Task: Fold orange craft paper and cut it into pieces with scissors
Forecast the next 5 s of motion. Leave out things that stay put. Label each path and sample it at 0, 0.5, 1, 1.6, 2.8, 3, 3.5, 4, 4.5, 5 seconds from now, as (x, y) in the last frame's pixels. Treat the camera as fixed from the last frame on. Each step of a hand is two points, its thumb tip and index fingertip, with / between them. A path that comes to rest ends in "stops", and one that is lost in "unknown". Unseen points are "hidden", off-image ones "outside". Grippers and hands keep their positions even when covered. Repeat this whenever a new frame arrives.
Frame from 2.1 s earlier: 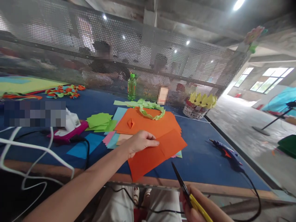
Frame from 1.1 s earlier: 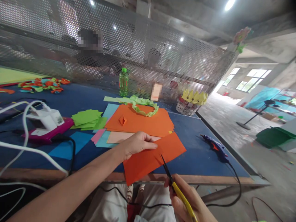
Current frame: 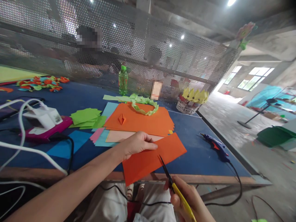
yellow and red handled scissors: (173, 184) (172, 184) (170, 189) (165, 192) (162, 194) (161, 193) (160, 193) stops
orange craft paper sheet: (154, 158) (154, 158) (151, 162) (146, 165) (145, 165) (145, 167) (144, 168) (144, 170) stops
left hand: (161, 149)/(158, 150) (162, 149)/(159, 150) (161, 153)/(155, 153) (153, 162)/(149, 162) (154, 154)/(148, 155) (154, 157)/(149, 157) (153, 158)/(148, 159) stops
right hand: (172, 193)/(165, 194) (169, 192)/(165, 195) (168, 196)/(160, 201) (163, 201)/(154, 205) (160, 203)/(153, 204) (161, 201)/(151, 203) (158, 203)/(152, 207) (155, 202)/(151, 206) (154, 201)/(152, 206) (154, 199)/(153, 207)

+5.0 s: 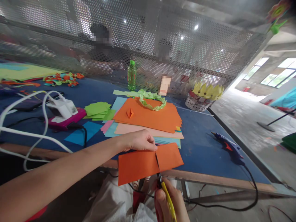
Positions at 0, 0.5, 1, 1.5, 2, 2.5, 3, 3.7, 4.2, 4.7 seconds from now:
yellow and red handled scissors: (163, 184) (162, 184) (160, 185) (161, 179) (161, 174) (162, 169) (161, 165) (161, 164) (163, 169) (182, 152)
orange craft paper sheet: (148, 163) (146, 163) (144, 163) (142, 158) (138, 154) (136, 155) (135, 154) (134, 155) (128, 152) (134, 147)
left hand: (159, 151)/(152, 153) (154, 156)/(149, 158) (153, 157)/(147, 156) (153, 152)/(150, 152) (152, 149)/(148, 148) (153, 148)/(151, 149) (151, 149)/(150, 149) (151, 150)/(151, 150) (148, 142)/(144, 144) (154, 136)/(149, 137)
right hand: (157, 191)/(156, 198) (155, 191)/(154, 197) (156, 192)/(150, 192) unknown

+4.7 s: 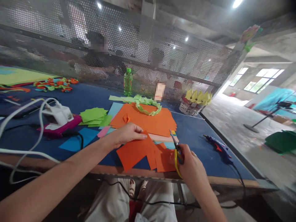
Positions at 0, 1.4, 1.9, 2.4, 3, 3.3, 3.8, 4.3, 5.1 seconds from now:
yellow and red handled scissors: (178, 154) (177, 156) (168, 137) (168, 147) (184, 150) (182, 153) (181, 157) (184, 156) (188, 159)
orange craft paper sheet: (133, 151) (146, 157) (150, 167) (153, 170) (157, 157) (159, 151) (162, 143) (161, 157) (158, 159)
left hand: (152, 140)/(147, 141) (160, 146)/(156, 146) (166, 151)/(165, 154) (167, 159)/(162, 162) (163, 145)/(164, 144) (162, 139)/(161, 137) (160, 136)/(156, 133) (158, 148)/(156, 139) (170, 151)/(162, 149)
right hand: (179, 158)/(178, 149) (170, 161)/(173, 144) (169, 151)/(170, 126) (165, 153)/(165, 129) (175, 152)/(178, 145) (174, 153)/(176, 147) (168, 151)/(178, 149) (167, 162)/(176, 151) (180, 160)/(179, 153)

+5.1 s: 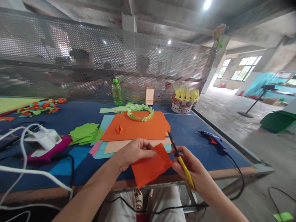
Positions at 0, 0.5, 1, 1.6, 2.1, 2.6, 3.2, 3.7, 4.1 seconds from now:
yellow and red handled scissors: (180, 160) (194, 182) (192, 176) (186, 158) (178, 151) (176, 150) (171, 147) stops
orange craft paper sheet: (151, 165) (154, 160) (162, 161) (159, 149) (152, 144) (150, 142) (148, 144) (148, 146) (148, 146)
left hand: (161, 155)/(154, 154) (160, 146)/(153, 148) (172, 148)/(164, 148) (166, 138)/(158, 138) (160, 132)/(151, 133) (157, 130)/(149, 132) (155, 132)/(148, 133) (156, 134)/(150, 135) (156, 135)/(150, 136)
right hand: (171, 163)/(171, 155) (189, 187)/(185, 189) (186, 181)/(187, 187) (181, 161)/(182, 170) (171, 154)/(177, 163) (169, 154)/(175, 159) (164, 148)/(171, 158) stops

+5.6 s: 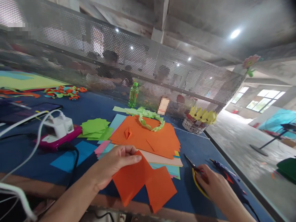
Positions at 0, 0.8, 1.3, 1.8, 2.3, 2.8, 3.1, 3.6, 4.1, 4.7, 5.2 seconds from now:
orange craft paper sheet: (131, 178) (125, 174) (126, 171) (127, 169) (142, 182) (159, 176) (161, 177) (163, 192) (165, 194) (168, 171) (161, 174)
small orange paper strip: (153, 145) (150, 137) (135, 105) (136, 110) stops
left hand: (145, 157)/(139, 159) (130, 158)/(123, 167) unknown
right hand: (196, 173)/(196, 172) (148, 140)/(150, 140) (134, 105)/(135, 103) (137, 120)/(135, 121) (154, 168)/(159, 178) (168, 166)/(166, 171) (171, 172)/(170, 177) (174, 186)/(173, 190) (173, 192)/(172, 179) (167, 178)/(167, 177) (164, 178)/(174, 156)

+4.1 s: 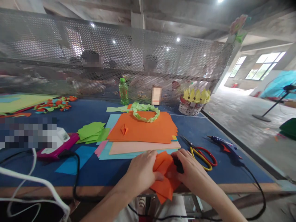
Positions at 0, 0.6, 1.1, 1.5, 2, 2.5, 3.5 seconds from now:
orange craft paper sheet: (165, 175) (157, 156) (154, 159) (155, 159) (149, 157) (148, 153) (132, 165)
left hand: (160, 176)/(158, 159) (155, 162)/(159, 151) (150, 160)/(155, 150) (148, 165)/(153, 148) (148, 157)/(145, 149) (151, 158)/(151, 155) (132, 161)/(134, 162)
right hand: (172, 171)/(170, 161) (163, 161)/(163, 160) (160, 162)/(167, 141) (163, 167)/(164, 146) (162, 157)/(164, 168) (162, 153)/(160, 158) (148, 163)/(147, 161)

